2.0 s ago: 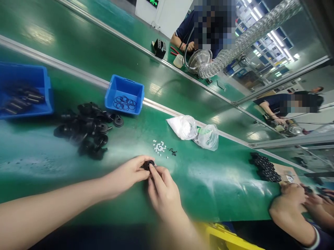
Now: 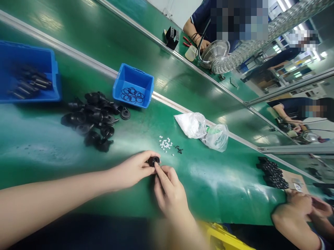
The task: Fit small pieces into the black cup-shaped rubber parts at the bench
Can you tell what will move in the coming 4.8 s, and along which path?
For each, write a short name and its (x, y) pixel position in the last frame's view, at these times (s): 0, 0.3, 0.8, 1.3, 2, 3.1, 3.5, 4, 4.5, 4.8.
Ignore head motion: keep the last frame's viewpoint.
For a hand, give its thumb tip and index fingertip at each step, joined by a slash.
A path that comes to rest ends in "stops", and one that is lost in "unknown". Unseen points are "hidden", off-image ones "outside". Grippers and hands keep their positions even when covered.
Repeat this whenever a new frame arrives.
black cup-shaped rubber part: (153, 161) (154, 162) (151, 161) (141, 159) (142, 158) (251, 169) stops
black cup-shaped rubber part: hidden hidden hidden hidden hidden hidden (166, 174) (157, 173) (162, 170) (158, 168)
small white plastic piece: hidden hidden hidden hidden hidden hidden hidden hidden (176, 159) (164, 169)
left hand: (158, 169)/(161, 158) (157, 171)/(162, 160) (161, 166)/(166, 161) (164, 165)/(167, 164) (164, 167)/(167, 166) unknown
right hand: (159, 180)/(155, 163) (158, 180)/(154, 162) (166, 182)/(163, 166) (174, 181)/(172, 167) (171, 180)/(170, 166) (178, 156)/(177, 161) (179, 158)/(176, 160) (179, 158)/(176, 160) (181, 159)/(176, 162) (171, 172)/(166, 173)

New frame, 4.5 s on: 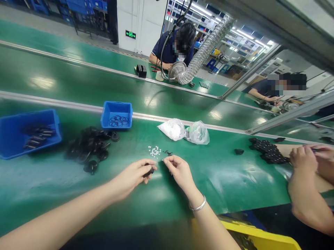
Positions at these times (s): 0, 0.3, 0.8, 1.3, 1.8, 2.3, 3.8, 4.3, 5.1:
black cup-shaped rubber part: (149, 171) (147, 171) (147, 171) (148, 170) (148, 171) (147, 170) (143, 168) (144, 169) (150, 179)
small white plastic piece: (163, 160) (151, 170) (150, 171) (149, 172) (149, 173) (148, 172) hidden hidden hidden
left hand: (153, 166)/(156, 166) (155, 178)/(157, 168) (147, 177)/(155, 166) (153, 177)/(155, 168) (152, 178)/(155, 170) (152, 177)/(155, 169) (150, 177)/(153, 165) (149, 178)/(154, 165) (150, 175)/(156, 171)
right hand: (166, 159)/(165, 163) (157, 171)/(154, 173) (152, 178)/(147, 174) (173, 159)/(171, 160) (173, 158)/(172, 160) (174, 158)/(173, 161) (153, 180)/(146, 168) (154, 181)/(146, 168) (151, 185)/(148, 168)

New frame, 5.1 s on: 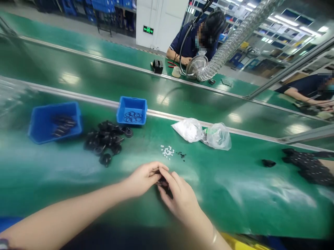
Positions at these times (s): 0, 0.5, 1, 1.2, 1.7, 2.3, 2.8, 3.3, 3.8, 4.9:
black cup-shaped rubber part: (163, 182) (214, 164) (259, 158) (259, 158) (259, 158) (259, 158) hidden hidden hidden hidden
black cup-shaped rubber part: hidden hidden hidden (159, 167) (178, 168) (172, 168) (159, 167) (159, 166) (165, 168) (152, 166)
small white plastic piece: hidden hidden hidden hidden hidden (172, 159) (159, 171) (159, 172) (159, 173) hidden
left hand: (163, 176)/(169, 173) (132, 154)/(133, 148) (113, 155)/(125, 149) (143, 160)/(147, 155) (157, 158)/(164, 159) (159, 160)/(164, 161) (160, 177)/(165, 166) (157, 176)/(163, 164) (164, 178)/(165, 167) (159, 179)/(165, 167)
right hand: (163, 186)/(161, 169) (209, 166)/(215, 161) (172, 162)/(171, 162) (172, 161)/(171, 162) (174, 163)/(171, 164) (175, 160)/(172, 163) (165, 172)/(161, 175) (162, 174)/(157, 174) (181, 165)/(179, 165) (164, 178)/(158, 173)

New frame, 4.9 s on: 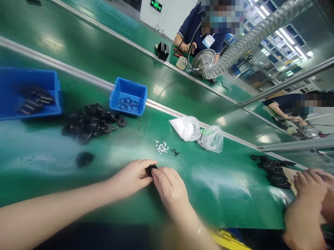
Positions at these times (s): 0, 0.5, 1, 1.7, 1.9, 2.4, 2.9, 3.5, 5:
black cup-shaped rubber part: (151, 170) (146, 163) (143, 163) (146, 164) (152, 172) (180, 169) (262, 176) stops
black cup-shaped rubber part: (85, 159) (85, 159) (85, 159) (85, 159) (85, 159) (85, 159) hidden hidden (149, 165)
left hand: (152, 178)/(159, 164) (151, 173)/(156, 159) (149, 172)/(156, 160) (152, 171)/(158, 160) (154, 168)/(163, 166) (145, 181)/(150, 160) (116, 168)/(121, 161) (130, 161)/(136, 151) (148, 171)/(157, 159)
right hand: (156, 177)/(151, 171) (154, 179)/(149, 164) (153, 179)/(146, 165) (164, 176)/(163, 159) (160, 180)/(160, 160) (175, 170)/(177, 161) (182, 160)/(179, 160) (169, 154)/(167, 155) (154, 172)/(150, 167)

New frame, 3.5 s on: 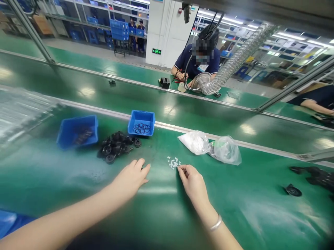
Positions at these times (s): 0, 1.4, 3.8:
left hand: (146, 177)/(151, 167) (162, 184)/(170, 173) (173, 190)/(172, 177)
right hand: (181, 168)/(180, 170) (168, 185)/(163, 181) (196, 168)/(195, 168)

